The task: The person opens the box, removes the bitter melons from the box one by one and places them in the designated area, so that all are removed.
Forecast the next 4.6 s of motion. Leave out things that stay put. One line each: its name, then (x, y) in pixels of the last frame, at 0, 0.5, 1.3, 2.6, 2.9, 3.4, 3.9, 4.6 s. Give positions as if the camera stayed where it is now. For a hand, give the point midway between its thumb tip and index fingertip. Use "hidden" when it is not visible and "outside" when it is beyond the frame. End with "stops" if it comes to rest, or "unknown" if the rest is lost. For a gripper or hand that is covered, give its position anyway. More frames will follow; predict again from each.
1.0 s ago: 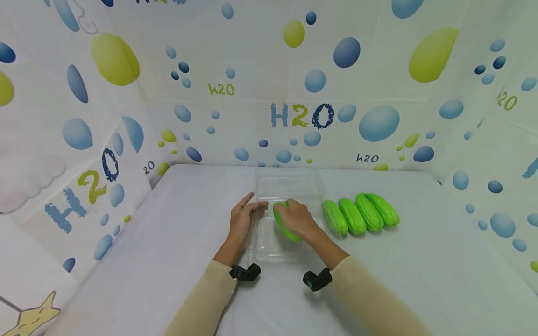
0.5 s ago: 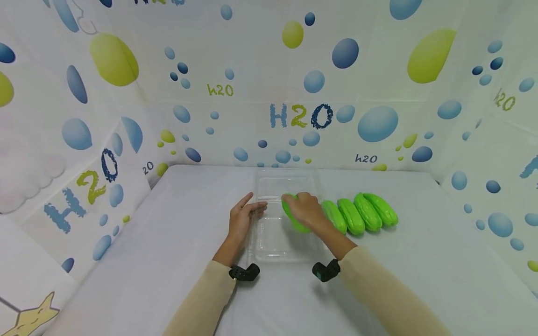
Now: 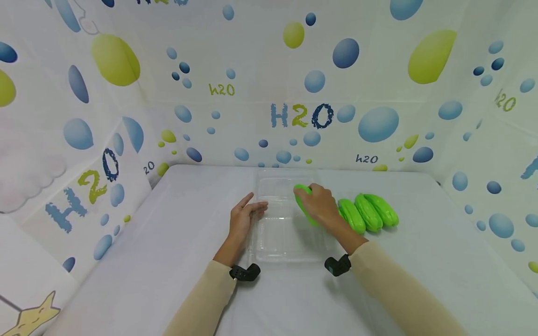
green bitter melon: (308, 204) (322, 196) (352, 183) (391, 185) (392, 187) (392, 195) (393, 201) (392, 206)
right hand: (295, 193) (311, 186) (347, 177) (385, 176) (385, 177) (387, 186) (390, 193) (389, 198)

